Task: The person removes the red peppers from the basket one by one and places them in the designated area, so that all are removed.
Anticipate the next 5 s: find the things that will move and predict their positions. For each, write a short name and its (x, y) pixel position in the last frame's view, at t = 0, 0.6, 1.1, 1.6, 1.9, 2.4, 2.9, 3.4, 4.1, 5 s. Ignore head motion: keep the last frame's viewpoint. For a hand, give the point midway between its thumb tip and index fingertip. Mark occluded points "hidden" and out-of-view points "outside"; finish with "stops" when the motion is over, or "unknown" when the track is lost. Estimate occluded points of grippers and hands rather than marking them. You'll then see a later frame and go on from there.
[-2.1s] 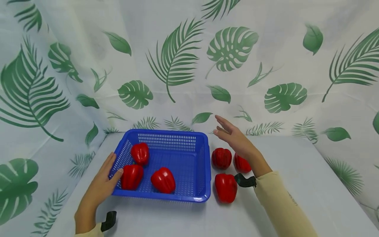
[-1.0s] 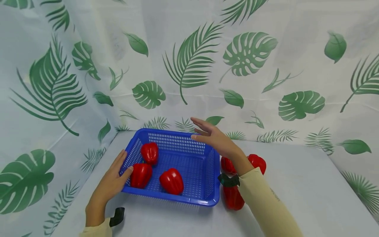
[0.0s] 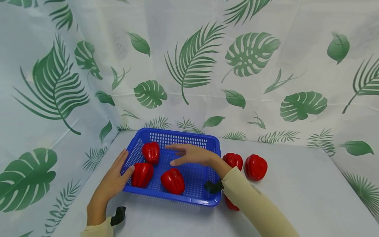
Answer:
red bell pepper: (173, 181) (173, 181) (172, 181) (172, 179) (169, 174) (169, 164) (179, 158) (192, 156) (213, 157) (237, 162)
right hand: (174, 155) (172, 170) (173, 177) (173, 172) (172, 166) (174, 154) (184, 148) (197, 147) (220, 147) (245, 153)

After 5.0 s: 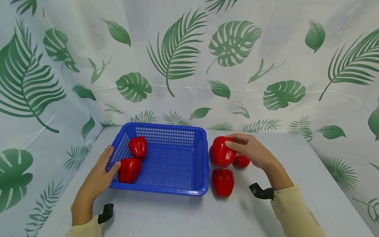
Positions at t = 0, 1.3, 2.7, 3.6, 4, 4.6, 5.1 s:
red bell pepper: (223, 151) (252, 177) (247, 183) stops
right hand: (231, 142) (257, 167) (253, 174) (268, 141) (259, 129) (242, 122) (226, 117)

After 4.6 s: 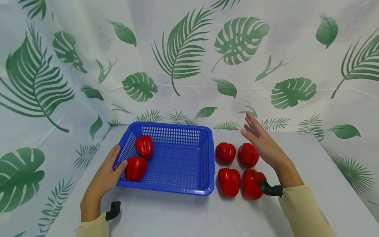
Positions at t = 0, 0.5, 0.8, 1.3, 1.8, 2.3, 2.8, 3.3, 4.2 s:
right hand: (249, 121) (232, 117) (223, 115) (203, 116) (184, 119) (169, 122) (158, 126) (153, 133) (152, 141)

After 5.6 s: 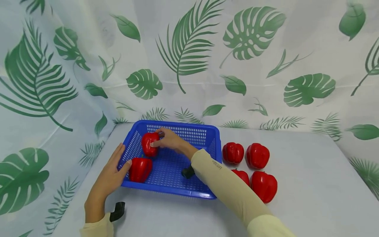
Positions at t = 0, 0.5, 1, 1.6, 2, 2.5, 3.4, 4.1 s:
red bell pepper: (150, 144) (150, 138) (157, 131) (170, 124) (183, 123) (198, 122) (230, 123) (254, 128)
right hand: (160, 139) (161, 133) (167, 126) (181, 119) (194, 117) (210, 117) (241, 118) (266, 121)

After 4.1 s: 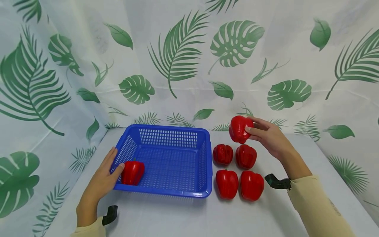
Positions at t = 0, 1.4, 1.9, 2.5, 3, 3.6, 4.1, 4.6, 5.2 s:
red bell pepper: (240, 129) (271, 146) (270, 156) (268, 158) stops
right hand: (252, 123) (282, 139) (280, 148) (277, 153) (279, 150) (288, 137) (278, 126) (253, 118) (223, 115)

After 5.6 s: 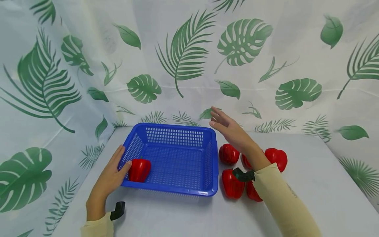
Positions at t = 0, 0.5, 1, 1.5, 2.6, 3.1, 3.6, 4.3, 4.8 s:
right hand: (217, 115) (202, 116) (184, 122) (172, 125) (147, 146) (148, 150) (146, 156) (145, 164) (146, 164)

